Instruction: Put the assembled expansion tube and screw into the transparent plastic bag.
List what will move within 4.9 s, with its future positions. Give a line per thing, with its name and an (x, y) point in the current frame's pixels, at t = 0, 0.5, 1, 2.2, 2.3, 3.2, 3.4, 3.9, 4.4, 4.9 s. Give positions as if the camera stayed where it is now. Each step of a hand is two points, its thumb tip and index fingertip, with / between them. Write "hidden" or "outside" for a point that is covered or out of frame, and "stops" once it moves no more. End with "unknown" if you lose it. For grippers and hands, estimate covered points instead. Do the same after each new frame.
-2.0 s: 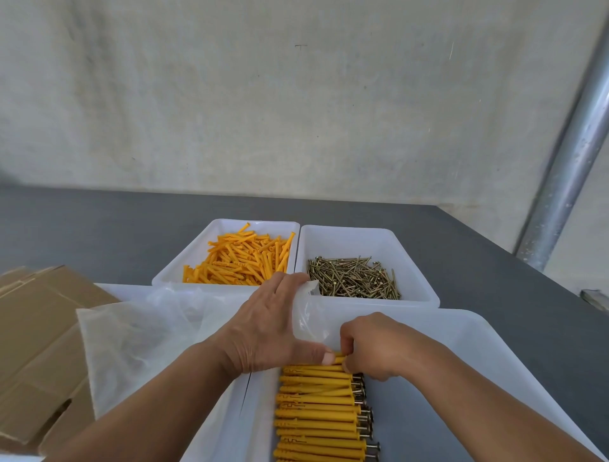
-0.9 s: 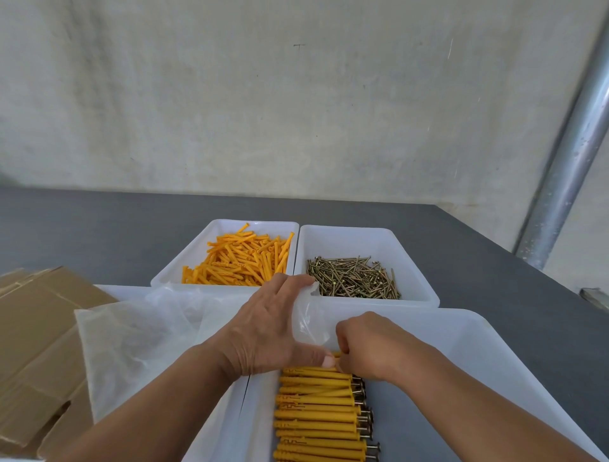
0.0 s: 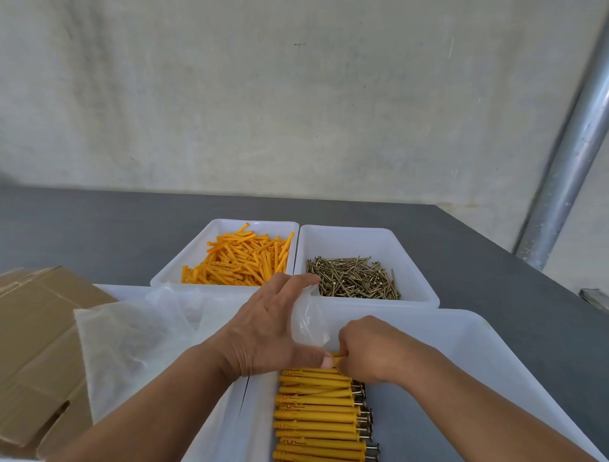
transparent plastic bag: (307, 316) (306, 310) (305, 309) (299, 301) (299, 303) (301, 304) (300, 305) (296, 299) stops
yellow expansion tubes with screws: hidden (333, 345) (334, 331) (348, 276) (338, 285) (303, 327) (300, 325) hidden hidden hidden
left hand: (333, 364)/(323, 273) (335, 358)/(313, 267) (335, 357)/(310, 264) (333, 338)/(301, 260) (334, 338)/(302, 260) (337, 345)/(312, 262) (335, 343)/(309, 264) (323, 325)/(297, 262) stops
right hand: (342, 357)/(343, 353) (331, 343)/(327, 340) (320, 331)/(321, 325) (377, 266)/(371, 268) (363, 274)/(358, 277) (305, 303)/(302, 322) (308, 295)/(298, 319) (333, 296)/(325, 311) (340, 361)/(344, 360) (338, 371)/(348, 368)

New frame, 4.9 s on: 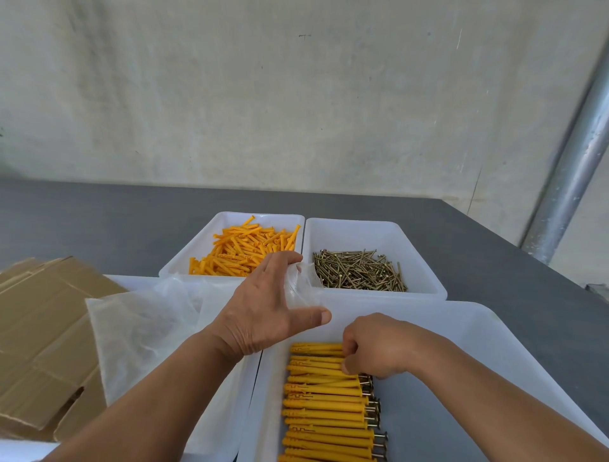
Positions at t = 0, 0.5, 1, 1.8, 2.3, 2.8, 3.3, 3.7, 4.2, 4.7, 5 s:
transparent plastic bag: (301, 288) (301, 288) (300, 287) (302, 287) (303, 289) (295, 283) (293, 280) (287, 305) (290, 309) (294, 313) (293, 313)
yellow expansion tubes with screws: (322, 361) (324, 363) (335, 318) (311, 292) (307, 304) hidden hidden hidden hidden hidden hidden
yellow expansion tubes with screws: hidden hidden (324, 370) (324, 370) (324, 370) (324, 370) (324, 370) (324, 370) (323, 370) (326, 373) (331, 381)
left hand: (332, 313)/(304, 252) (330, 314)/(303, 252) (331, 315)/(304, 253) (339, 320)/(313, 251) (341, 316)/(314, 251) (324, 298)/(303, 255) (315, 291)/(297, 257) (297, 261)/(297, 264) (291, 268)/(299, 264) (279, 274)/(300, 279) (276, 273)/(296, 282)
right hand: (345, 361)/(355, 358) (346, 373)/(340, 358) (348, 299)/(346, 305) (310, 295)/(305, 287) (310, 276)/(299, 296) (321, 275)/(301, 284) (345, 373)/(355, 369) (358, 382)/(357, 370) (367, 376)/(364, 377) (354, 391)/(356, 380) (352, 374)/(353, 368)

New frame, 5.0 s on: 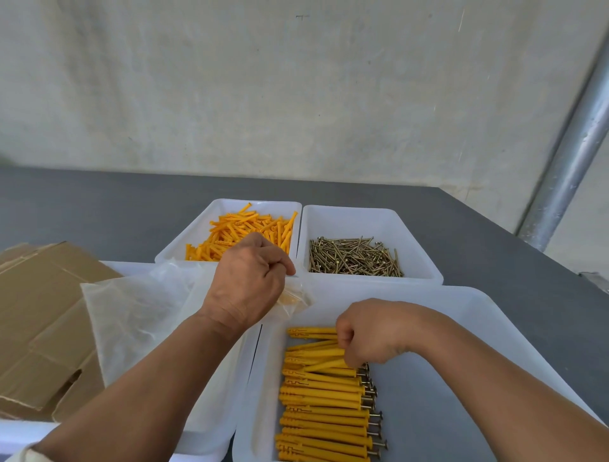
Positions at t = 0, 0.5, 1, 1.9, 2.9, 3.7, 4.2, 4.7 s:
transparent plastic bag: (290, 298) (287, 296) (289, 298) (295, 298) (289, 286) stops
yellow expansion tubes with screws: (327, 364) (339, 293) (308, 274) hidden hidden hidden hidden hidden
yellow expansion tubes with screws: hidden hidden hidden (320, 330) (315, 333) (319, 335) (325, 296) (322, 263)
left hand: (272, 259)/(293, 267) (266, 255)/(287, 250) (279, 256)/(297, 246) (283, 255)/(302, 240) (269, 251)/(289, 234) stops
right hand: (348, 358)/(349, 352) (356, 272)/(354, 279) (328, 263)/(320, 271) (299, 269)/(287, 276) (342, 333)/(337, 333) (345, 335)/(330, 329) (342, 279)/(336, 283) (339, 256)/(334, 256)

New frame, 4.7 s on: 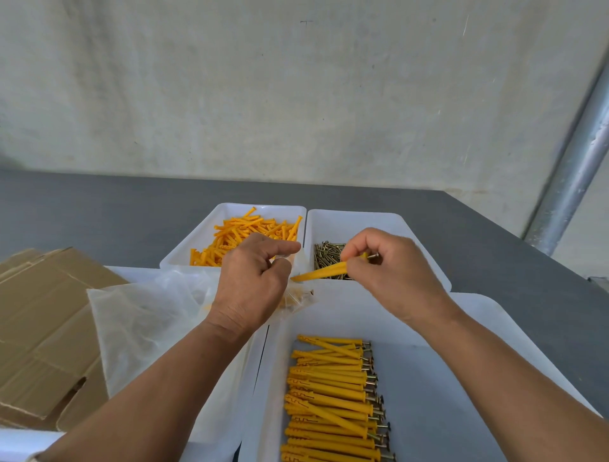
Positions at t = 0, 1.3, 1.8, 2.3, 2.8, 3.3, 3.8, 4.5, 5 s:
transparent plastic bag: (295, 295) (297, 281) (297, 282) (297, 283) (296, 284) (296, 286) (297, 292) (298, 292) (297, 283)
yellow expansion tubes with screws: (330, 347) (330, 347) (330, 347) (325, 355) (326, 337) (345, 257) (306, 278) (307, 281) hidden
right hand: (346, 263)/(340, 262) (345, 277)/(341, 295) (346, 355)/(353, 352) (344, 370)/(358, 364) (344, 326)/(335, 328) (373, 240)/(372, 252) (309, 272)/(316, 267) (328, 282)/(313, 277) (351, 277)/(328, 287)

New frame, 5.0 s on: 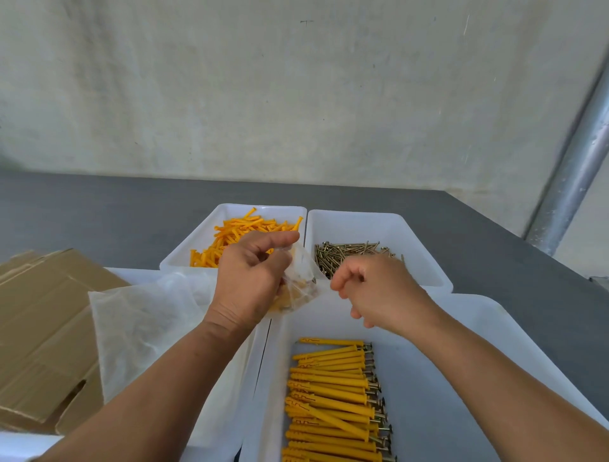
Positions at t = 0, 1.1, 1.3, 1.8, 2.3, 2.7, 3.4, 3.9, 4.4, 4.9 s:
transparent plastic bag: (297, 285) (298, 286) (298, 287) (297, 287) (297, 287) (298, 287) (301, 297) (301, 296) (297, 287) (297, 287)
yellow expansion tubes with screws: hidden (325, 373) (325, 375) (324, 358) (326, 332) (357, 263) (307, 279) (309, 280) hidden hidden
left hand: (281, 252)/(297, 233) (283, 253)/(297, 234) (283, 254)/(297, 234) (284, 253)/(298, 235) (284, 254)/(298, 235) (285, 255)/(299, 235) (297, 261)/(312, 240) (296, 258)/(310, 238) (284, 253)/(298, 231) (284, 252)/(298, 232)
right hand: (351, 279)/(329, 288) (357, 389)/(363, 383) (360, 385)/(357, 377) (350, 368)/(337, 357) (342, 303)/(339, 311) (391, 243)/(381, 241) (307, 275)/(304, 266) (320, 279)/(312, 274) (347, 273)/(325, 281) (343, 389)/(351, 381)

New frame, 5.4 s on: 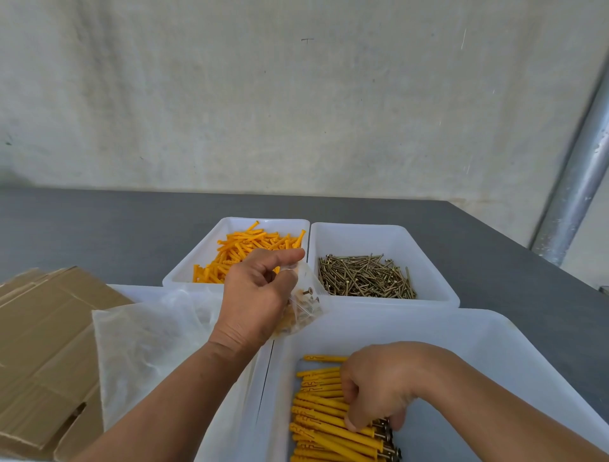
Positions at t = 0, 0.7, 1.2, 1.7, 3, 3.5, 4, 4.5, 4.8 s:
transparent plastic bag: (300, 306) (300, 306) (301, 306) (302, 306) (307, 317) (307, 317) (305, 308) stops
yellow expansion tubes with screws: (324, 402) (326, 404) (328, 404) (325, 386) (319, 293) (313, 295) hidden hidden hidden
left hand: (287, 271)/(301, 248) (287, 271)/(301, 250) (287, 272)/(301, 251) (288, 271)/(302, 251) (300, 279)/(316, 255) (301, 279)/(317, 255) (293, 273)/(306, 249) stops
right hand: (344, 421)/(353, 404) (345, 428)/(352, 413) (368, 424)/(350, 406) (347, 376)/(334, 372) (309, 291)/(319, 287) (317, 292)/(313, 281) (335, 280)/(317, 277) (356, 373)/(362, 375) (351, 455)/(378, 426)

